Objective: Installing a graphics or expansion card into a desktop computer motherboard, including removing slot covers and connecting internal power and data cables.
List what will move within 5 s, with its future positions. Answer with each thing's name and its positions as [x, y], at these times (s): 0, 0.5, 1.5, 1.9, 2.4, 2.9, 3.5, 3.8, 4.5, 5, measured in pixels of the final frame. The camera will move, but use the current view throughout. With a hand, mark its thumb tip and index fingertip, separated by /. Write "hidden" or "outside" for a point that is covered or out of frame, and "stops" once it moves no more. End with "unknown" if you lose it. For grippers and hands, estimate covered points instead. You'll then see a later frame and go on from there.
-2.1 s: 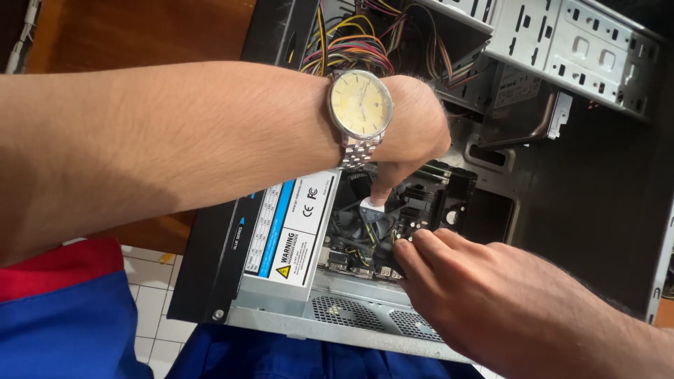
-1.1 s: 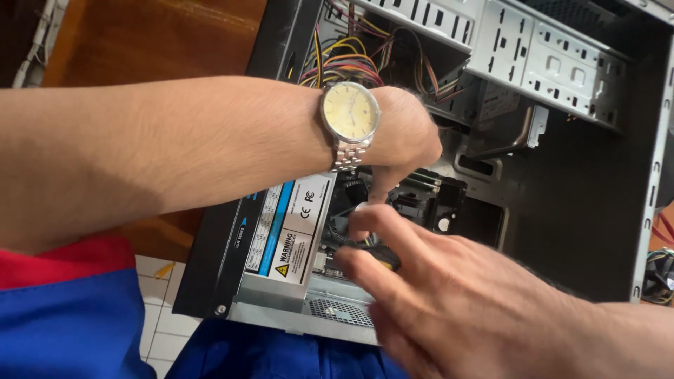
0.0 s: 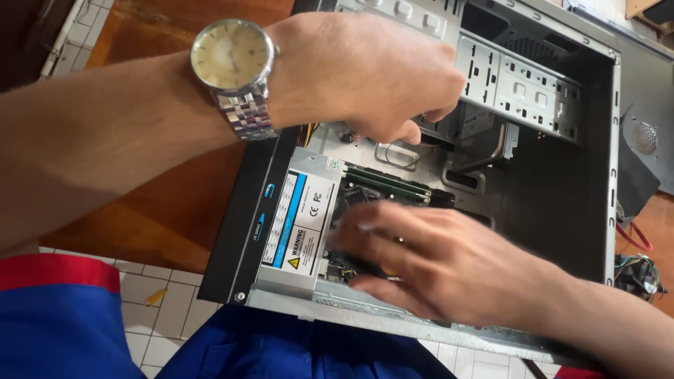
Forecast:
black and yellow screwdriver: [369, 263] [379, 243] [369, 261] [369, 262] [376, 261] [380, 260] [376, 257] [376, 257] [367, 253] [385, 261]
small silver screw: hidden hidden hidden [138, 126] [138, 126] [138, 126] [138, 126] [138, 126] [138, 126] [152, 123]
left hand: [407, 147]/[400, 122] [414, 164]/[422, 106] [186, 132]/[200, 116] [250, 205]/[259, 169] [250, 154]/[274, 121] [181, 138]/[201, 126] [180, 118]/[176, 95] [167, 117]/[166, 89] [150, 144]/[133, 113] [150, 127]/[148, 123]
right hand: [354, 296]/[330, 240] [343, 292]/[340, 238] [366, 279]/[352, 236] [368, 277]/[357, 238] [373, 277]/[374, 249] [375, 276]/[379, 249] [373, 275]/[376, 246] [373, 277]/[377, 243] [376, 279]/[356, 225] [360, 289]/[331, 230]

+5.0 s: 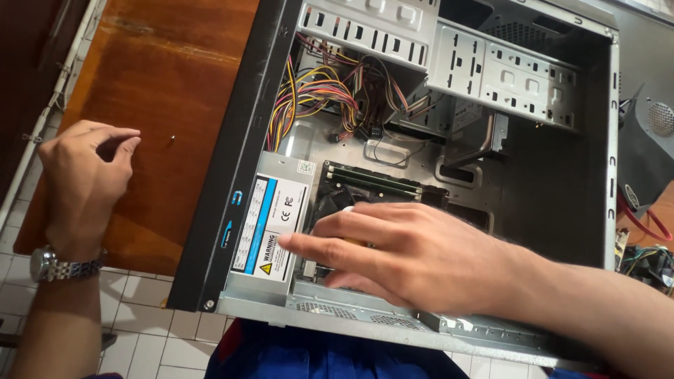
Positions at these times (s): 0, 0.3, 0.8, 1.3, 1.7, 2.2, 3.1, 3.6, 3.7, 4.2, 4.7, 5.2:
black and yellow screwdriver: [348, 265] [340, 261] [333, 237] [347, 244] [336, 242] [340, 244] [349, 267] [343, 275] [336, 254] [337, 254] [339, 250] [345, 298]
left hand: [138, 139]/[135, 136] [143, 137]/[140, 131] [145, 135]/[145, 129] [147, 135]/[146, 129] [147, 132]/[144, 127] [147, 131]/[145, 127] [143, 132]/[143, 126] [144, 133]/[142, 127] [143, 134]/[143, 129] [144, 132]/[143, 128] [143, 131]/[140, 126] [141, 128]/[137, 122]
right hand: [326, 294]/[288, 237] [328, 288]/[302, 217] [350, 278]/[299, 252] [333, 277]/[296, 233] [338, 293]/[325, 266] [328, 276]/[335, 251] [344, 289]/[351, 256] [335, 295]/[341, 255] [333, 296]/[309, 254] [348, 299]/[326, 266] [319, 340]/[309, 244] [313, 337]/[348, 282]

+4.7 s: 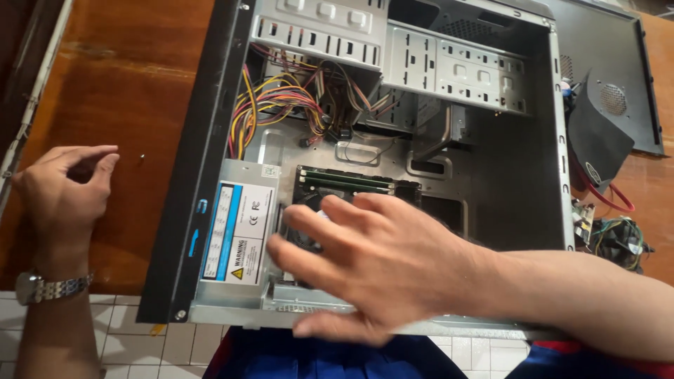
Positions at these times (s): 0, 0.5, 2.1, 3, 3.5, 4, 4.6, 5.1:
black and yellow screwdriver: [307, 248] [318, 295] outside outside outside outside [590, 167] [595, 165]
small silver screw: [117, 152] [115, 152] [78, 281] hidden hidden [498, 123] [510, 121] [509, 118]
left hand: [114, 153]/[110, 149] [112, 151]/[107, 145] [87, 281]/[77, 294] unknown
right hand: [292, 336]/[280, 246] [288, 335]/[321, 279] outside outside unknown

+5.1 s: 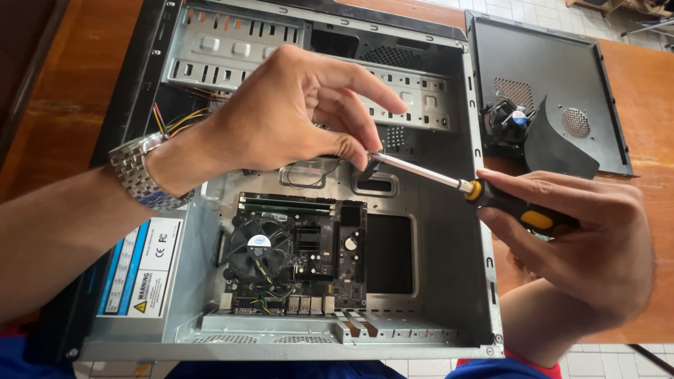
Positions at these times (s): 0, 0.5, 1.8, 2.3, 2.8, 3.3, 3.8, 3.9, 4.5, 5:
black and yellow screwdriver: [479, 193] [473, 193] [476, 194] [475, 196] [469, 195] [451, 180] [439, 167] [428, 168] [416, 159] [419, 162]
small silver screw: [371, 156] [369, 156] [369, 157] [369, 155] [369, 145] [361, 127] [356, 111] [357, 108] [352, 98] [350, 101]
left hand: [375, 162]/[399, 116] [372, 164]/[399, 119] [376, 161]/[398, 121] [375, 157]/[396, 123] [379, 155]/[396, 118] [367, 134]/[390, 104] [385, 143]/[391, 110] [386, 140]/[390, 104] [369, 136]/[399, 76] [374, 184]/[412, 62]
right hand: [481, 211]/[482, 172] [473, 218]/[479, 178] [476, 216]/[480, 173] [475, 216]/[482, 176] [473, 221]/[475, 180] [452, 210]/[463, 184] [462, 183]/[444, 177] [448, 183]/[429, 175] [430, 172]/[410, 178] [439, 175]/[417, 170]

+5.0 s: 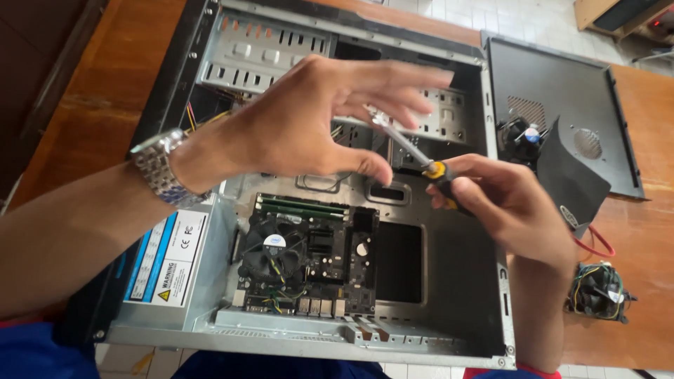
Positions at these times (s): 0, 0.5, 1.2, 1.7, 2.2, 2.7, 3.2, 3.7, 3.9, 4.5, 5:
black and yellow screwdriver: [435, 171] [481, 201] [417, 203] [405, 204] [384, 206] [376, 179] [373, 153] [377, 164] [371, 166] [388, 171] [385, 176]
small silver screw: [371, 109] [393, 194] hidden hidden hidden hidden hidden hidden hidden hidden hidden
left hand: [394, 188]/[440, 73] [304, 247]/[285, 224] [306, 255]/[299, 232] [299, 252]/[299, 232] [300, 253]/[302, 231] [300, 250]/[297, 231] [309, 207]/[323, 203] [371, 173]/[367, 138] [356, 179]/[374, 151] [401, 193]/[406, 156] [389, 201]/[373, 177]
right hand: [454, 184]/[433, 179] [506, 212]/[491, 196] [420, 209]/[424, 205] [408, 209]/[429, 215] [386, 219]/[389, 193] [375, 196]/[374, 154] [366, 151]/[382, 139] [392, 160]/[388, 151] [364, 186]/[379, 159] [374, 180]/[406, 164] [366, 208]/[386, 152]

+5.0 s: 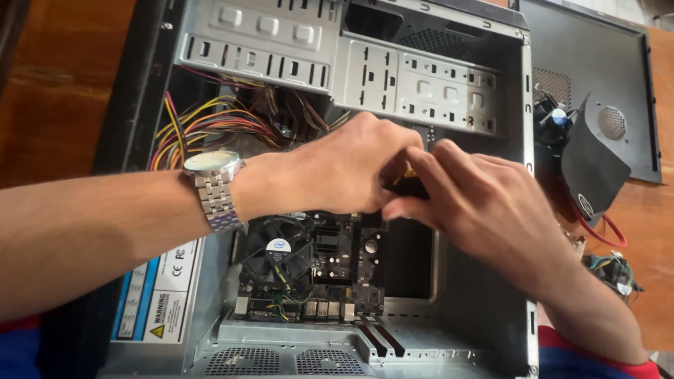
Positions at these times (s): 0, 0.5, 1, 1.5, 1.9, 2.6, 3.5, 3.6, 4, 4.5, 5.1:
black and yellow screwdriver: [408, 183] [414, 187] [415, 174] [421, 191] [413, 199] [414, 187] [670, 287] outside hidden hidden hidden
left hand: [410, 209]/[393, 183] [411, 205]/[425, 178] [395, 187]/[417, 173] [399, 195]/[437, 165] [413, 246]/[436, 201] [416, 202]/[446, 170] [403, 207]/[434, 163] [404, 212]/[433, 171] [400, 209]/[427, 175] [400, 192]/[423, 174] [399, 195]/[421, 174]
right hand: [385, 221]/[411, 156] [396, 218]/[427, 182] [407, 197]/[417, 140] [402, 210]/[430, 150] [398, 214]/[430, 188] [423, 209]/[415, 163] unknown

